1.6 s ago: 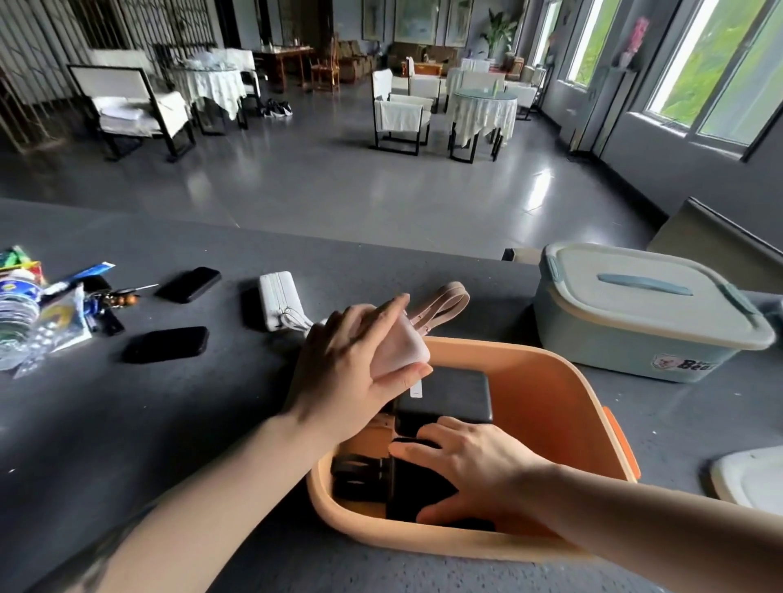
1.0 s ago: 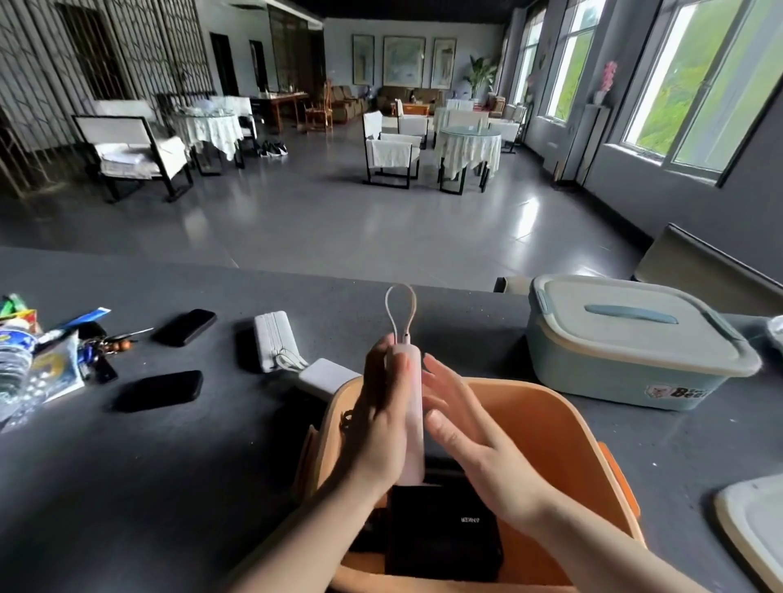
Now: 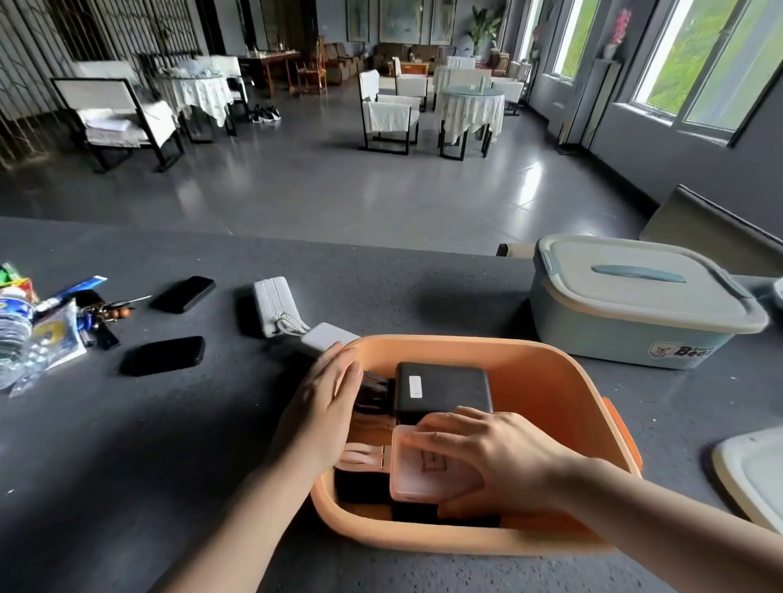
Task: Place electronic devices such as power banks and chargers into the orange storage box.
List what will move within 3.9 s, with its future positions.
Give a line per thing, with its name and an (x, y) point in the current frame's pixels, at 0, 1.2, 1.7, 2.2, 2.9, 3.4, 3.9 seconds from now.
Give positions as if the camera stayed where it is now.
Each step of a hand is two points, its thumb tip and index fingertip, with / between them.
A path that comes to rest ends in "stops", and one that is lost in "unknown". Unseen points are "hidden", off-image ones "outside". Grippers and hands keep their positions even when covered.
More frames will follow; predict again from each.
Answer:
pink power bank with strap: (438, 465) (438, 464) (454, 463) stops
white ribbed power bank: (278, 306) (278, 306) (278, 306) (271, 297) (275, 300) (324, 281) (442, 348)
white power bank with looped cables: (330, 340) (330, 340) (330, 340) (339, 352) (344, 304) (491, 342) (522, 422)
left hand: (353, 364)/(358, 347) (365, 369)/(362, 350) (307, 352)/(316, 338) (293, 299)/(272, 282) (286, 315)/(266, 282) (337, 283)/(317, 240) (455, 368)/(448, 301)
right hand: (437, 511)/(400, 425) (451, 442)/(495, 397) (423, 408)/(457, 347) (314, 365)/(333, 321) (323, 322)/(354, 276) (463, 336)/(510, 304) (494, 410)/(544, 356)

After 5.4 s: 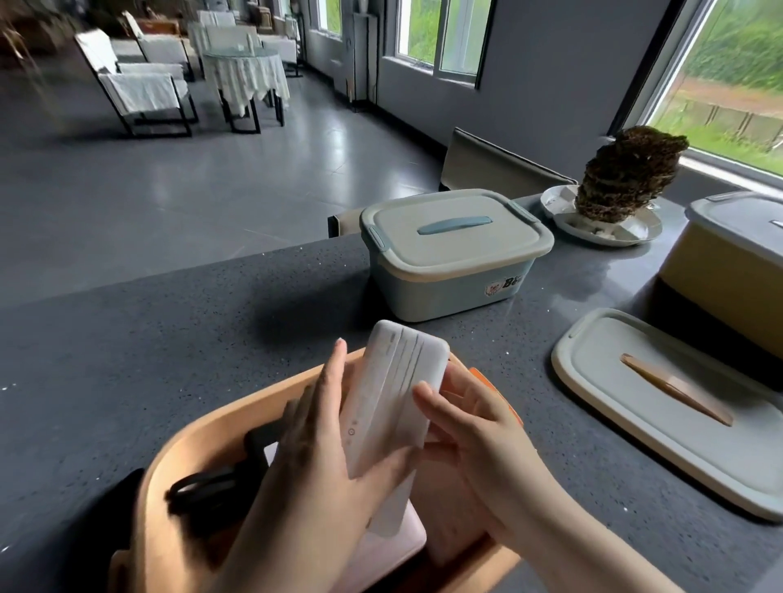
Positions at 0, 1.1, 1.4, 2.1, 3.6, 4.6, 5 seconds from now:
white ribbed power bank: (389, 422) (431, 473) (430, 481) (431, 482) hidden (441, 496) (441, 496)
flat black rounded power bank: hidden hidden hidden hidden outside outside (226, 444)
small black power bank: hidden hidden hidden hidden outside (238, 339) (407, 403)
left hand: (430, 466)/(356, 335) (349, 471)/(320, 438) (355, 474)/(323, 444) (389, 554)/(338, 404) outside (32, 445)/(39, 379) (266, 439)/(262, 367)
right hand: (409, 387)/(393, 372) (393, 446)/(401, 369) (404, 430)/(413, 404) (413, 429)/(408, 397) outside (215, 368)/(234, 315) (379, 411)/(402, 369)

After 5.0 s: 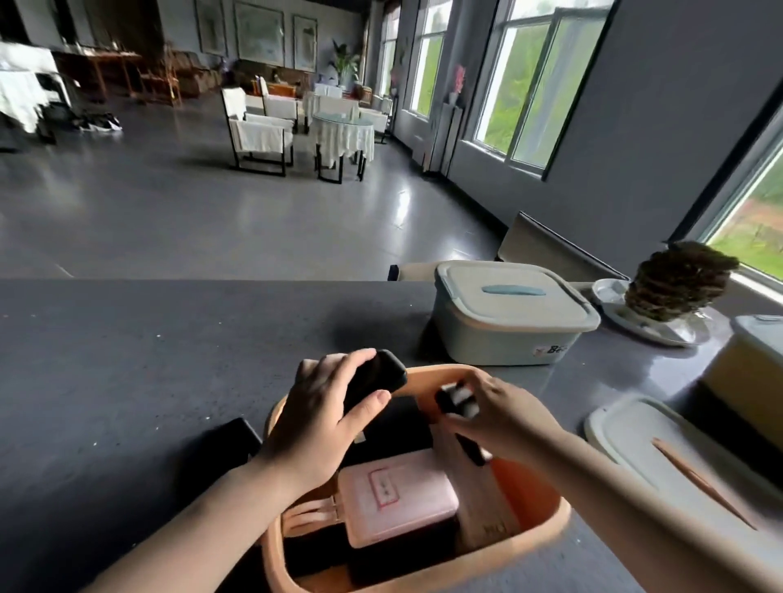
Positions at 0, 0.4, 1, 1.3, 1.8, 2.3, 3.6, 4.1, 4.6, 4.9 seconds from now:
flat black rounded power bank: (369, 381) (421, 406) (464, 399) (497, 414) (505, 507) (485, 479) (485, 479) hidden hidden hidden
small black power bank: (462, 413) (466, 446) (464, 435) (464, 435) (464, 435) (464, 435) (464, 435) (464, 435) (464, 435) hidden
glossy black power bank: (226, 452) (226, 452) (226, 452) (226, 452) (226, 452) (226, 452) (189, 426) (399, 423) (409, 427) hidden
left hand: (383, 393)/(377, 351) (427, 415)/(415, 369) (464, 425)/(462, 378) (479, 450)/(464, 395) (410, 459)/(395, 393) (221, 401)/(225, 382) (226, 429)/(207, 413) (410, 438)/(388, 385) (409, 444)/(398, 384) (538, 403)/(530, 363)
right hand: (441, 413)/(461, 388) (452, 405)/(469, 405) (472, 379)/(467, 372) (464, 411)/(483, 386) (460, 470)/(471, 417) (382, 467)/(392, 421) (364, 462)/(376, 425) (453, 457)/(451, 434) (462, 463)/(464, 442) (530, 451)/(524, 434)

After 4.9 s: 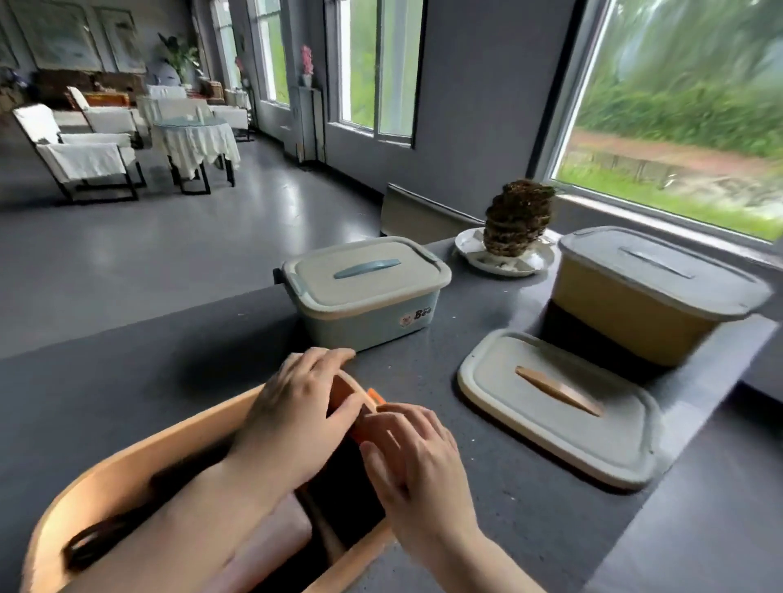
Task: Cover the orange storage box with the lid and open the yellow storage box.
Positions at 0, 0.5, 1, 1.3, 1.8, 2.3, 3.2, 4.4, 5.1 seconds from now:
white lid with orange handle: (558, 400) (559, 395) (561, 398) (535, 345) (263, 444) (249, 513) (244, 497) (263, 499) (246, 508)
left hand: (364, 390)/(356, 348) (492, 365)/(481, 352) (523, 370)/(485, 344) (484, 323)/(444, 280) (163, 488)/(81, 432) outside/(46, 529) (314, 483)/(291, 466) outside/(46, 590) outside/(166, 536)
right hand: (365, 443)/(362, 424) (586, 404)/(634, 389) (587, 410)/(639, 384) (574, 359)/(621, 316) (313, 432)/(330, 331) (297, 475)/(312, 373) (349, 440)/(365, 407) (141, 573)/(152, 516) (236, 539)/(219, 488)

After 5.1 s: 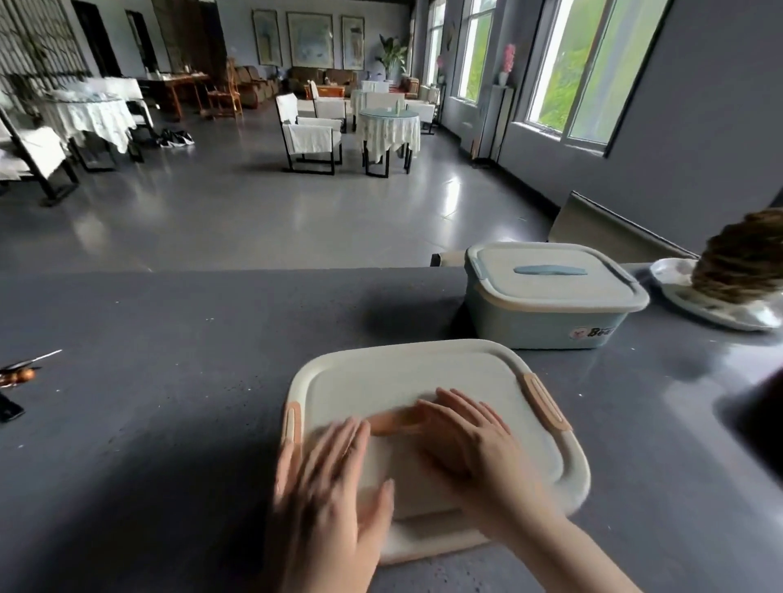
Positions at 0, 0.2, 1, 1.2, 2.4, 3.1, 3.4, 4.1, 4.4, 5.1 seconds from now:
orange storage box: (428, 532) (425, 514) (404, 357) (397, 343) hidden hidden hidden (395, 317) stops
white lid with orange handle: (428, 434) (426, 435) (400, 305) (396, 291) hidden hidden hidden (393, 284) stops
yellow storage box: outside outside outside outside outside outside outside (764, 579) (564, 556) (533, 511)
white lid with yellow handle: outside outside outside outside outside outside outside outside (591, 489) (559, 464)
left hand: (389, 486)/(372, 426) (403, 486)/(392, 436) (373, 320)/(367, 301) (370, 304)/(365, 288) outside outside outside (646, 468)/(565, 419) (427, 476)/(379, 433) (578, 430)/(541, 377)
right hand: (420, 453)/(409, 410) (484, 459)/(481, 409) (431, 315)/(432, 301) (425, 301)/(426, 291) outside outside outside outside (682, 456)/(666, 414) (629, 417)/(630, 408)

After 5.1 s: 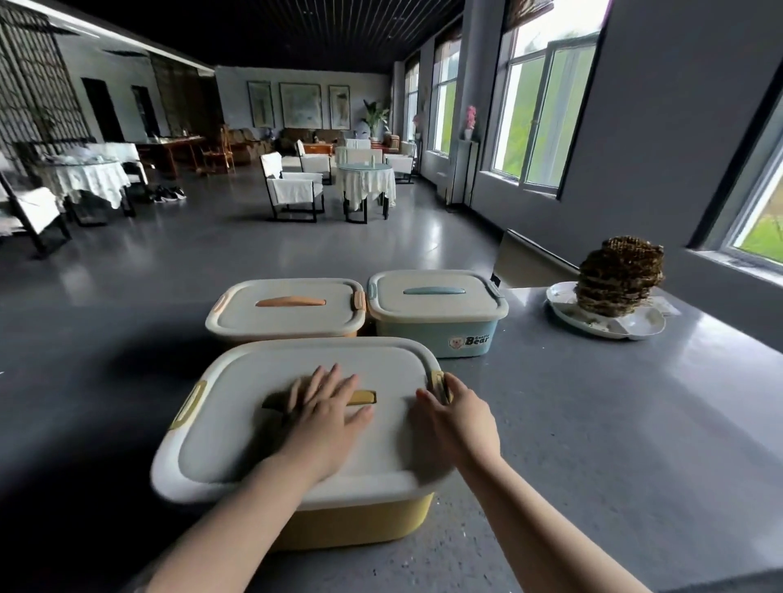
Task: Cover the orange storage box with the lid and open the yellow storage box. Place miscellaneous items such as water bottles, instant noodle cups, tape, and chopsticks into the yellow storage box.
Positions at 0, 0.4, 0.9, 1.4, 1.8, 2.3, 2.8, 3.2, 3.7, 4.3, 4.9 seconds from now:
yellow storage box: (318, 471) (318, 471) (318, 471) (318, 471) (318, 471) (318, 471) (318, 471) (318, 471) (318, 471) (332, 431) (251, 431)
white lid with yellow handle: (313, 406) (313, 406) (313, 406) (313, 406) (314, 411) (524, 346) (637, 467) (596, 453) (619, 457) (619, 457) hidden
left hand: (372, 398)/(360, 363) (368, 400)/(357, 366) (222, 409)/(202, 396) (159, 413)/(168, 443) (220, 448)/(204, 419) (429, 351)/(409, 315) (570, 469)/(541, 426) (543, 464)/(521, 425) (435, 359)/(415, 322) (225, 401)/(178, 386) outside
right hand: (422, 390)/(434, 386) (452, 385)/(440, 395) (327, 401)/(319, 392) (323, 407)/(318, 400) (322, 385)/(329, 380) (526, 325)/(528, 324) (637, 453)/(632, 451) (601, 444)/(594, 440) (484, 390)/(496, 361) (389, 390)/(418, 369) (98, 479)/(133, 414)

